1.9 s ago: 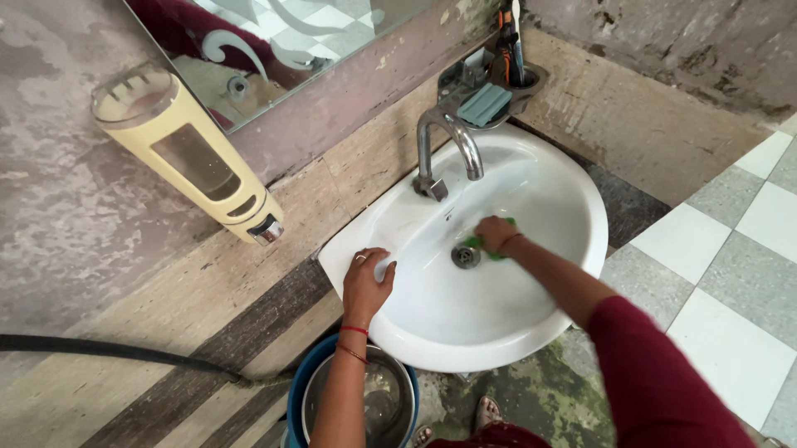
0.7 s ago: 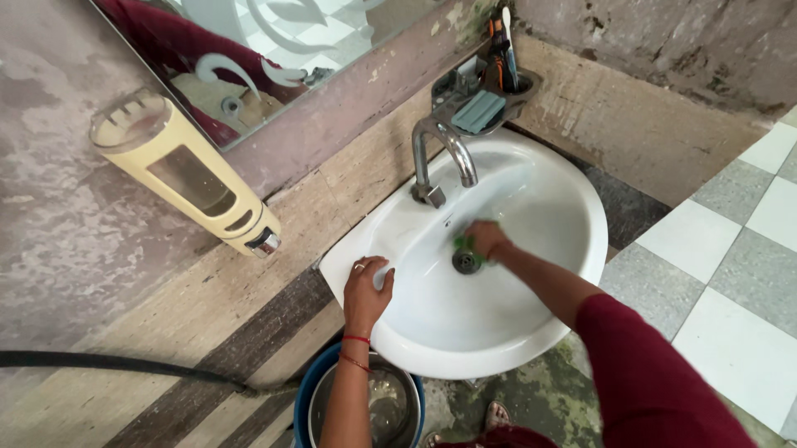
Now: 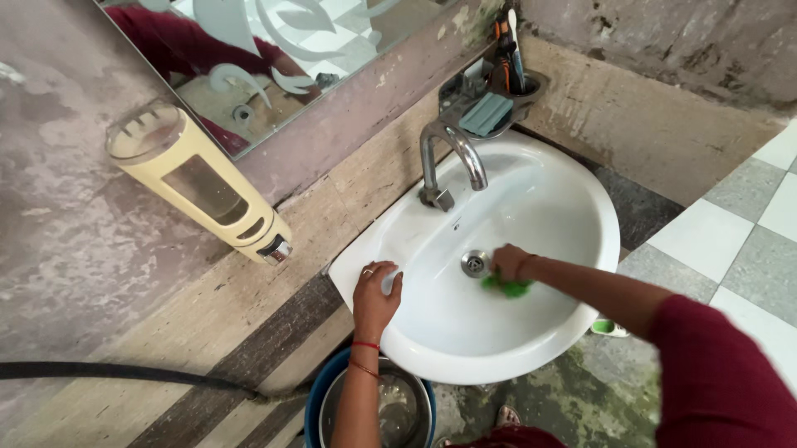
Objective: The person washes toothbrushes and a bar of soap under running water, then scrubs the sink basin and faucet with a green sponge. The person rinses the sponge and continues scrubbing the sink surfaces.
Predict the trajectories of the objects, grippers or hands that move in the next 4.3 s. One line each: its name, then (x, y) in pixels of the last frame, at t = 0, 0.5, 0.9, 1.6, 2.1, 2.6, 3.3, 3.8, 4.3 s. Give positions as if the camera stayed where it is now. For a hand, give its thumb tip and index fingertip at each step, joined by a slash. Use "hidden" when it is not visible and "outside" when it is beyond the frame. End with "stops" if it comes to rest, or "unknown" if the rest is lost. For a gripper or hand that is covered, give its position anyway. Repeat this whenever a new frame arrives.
green sponge: (506, 284) (482, 287) (460, 251) (486, 307) (470, 272) (462, 302) (548, 287) (502, 331) (400, 319)
left hand: (399, 271)/(395, 265) (399, 271)/(396, 265) (401, 271)/(397, 266) (398, 272)/(395, 268) (399, 272)/(396, 269) (399, 273)/(396, 269) (390, 273)/(395, 267) (390, 273)/(395, 268) (371, 267)/(383, 257)
right hand: (497, 273)/(491, 268) (482, 291)/(484, 286) (466, 261)/(460, 252) (489, 315)/(498, 309) (451, 286)/(450, 276) (454, 292)/(459, 281) (523, 298)/(538, 291) (499, 327)/(509, 326) (405, 325)/(399, 315)

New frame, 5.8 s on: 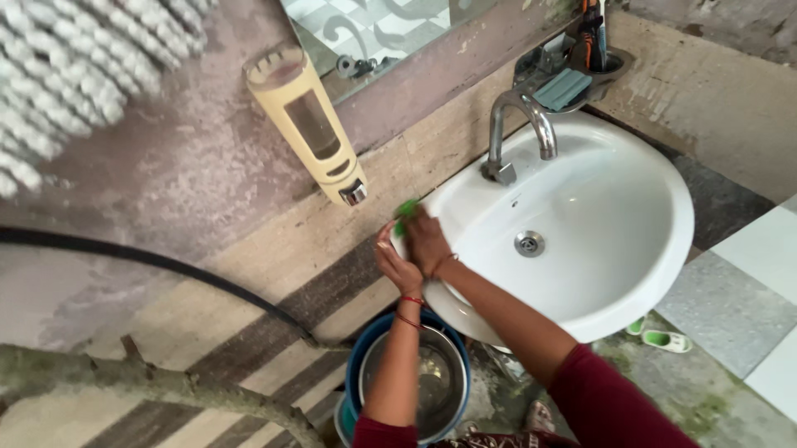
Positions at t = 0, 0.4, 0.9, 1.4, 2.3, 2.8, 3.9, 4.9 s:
green sponge: (406, 215) (532, 323) (409, 252) (558, 342) (671, 247) (661, 196) (576, 287) (618, 176)
left hand: (384, 243)/(394, 224) (371, 273)/(381, 255) (364, 262)/(360, 244) (464, 269)/(467, 250) (597, 314)/(589, 282) (504, 253)/(491, 222) (477, 256)/(467, 236) (599, 186)/(606, 177)
right hand: (415, 237)/(411, 214) (539, 340)/(509, 335) (395, 285)/(391, 258) (546, 359)/(530, 356) (644, 262)/(677, 236) (630, 197)/(652, 172) (583, 266)/(585, 265) (635, 237)/(634, 232)

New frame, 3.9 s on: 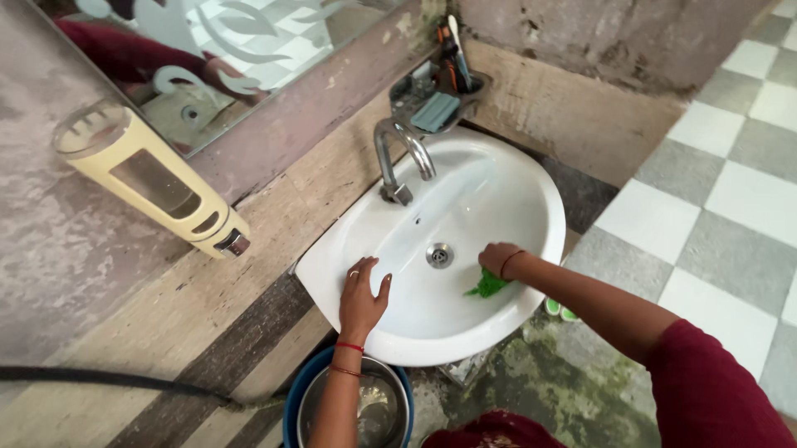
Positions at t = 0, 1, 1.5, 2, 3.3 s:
green sponge: (489, 283) (504, 175) (498, 187) (489, 216) (504, 217)
left hand: (390, 276)/(378, 259) (491, 187)/(495, 178) (486, 189)/(489, 186) (481, 207)/(485, 204) (494, 203)/(500, 201)
right hand: (491, 263)/(493, 260) (524, 230)/(523, 226) (527, 227)/(528, 228) (524, 230)/(525, 232) (528, 224)/(527, 228)

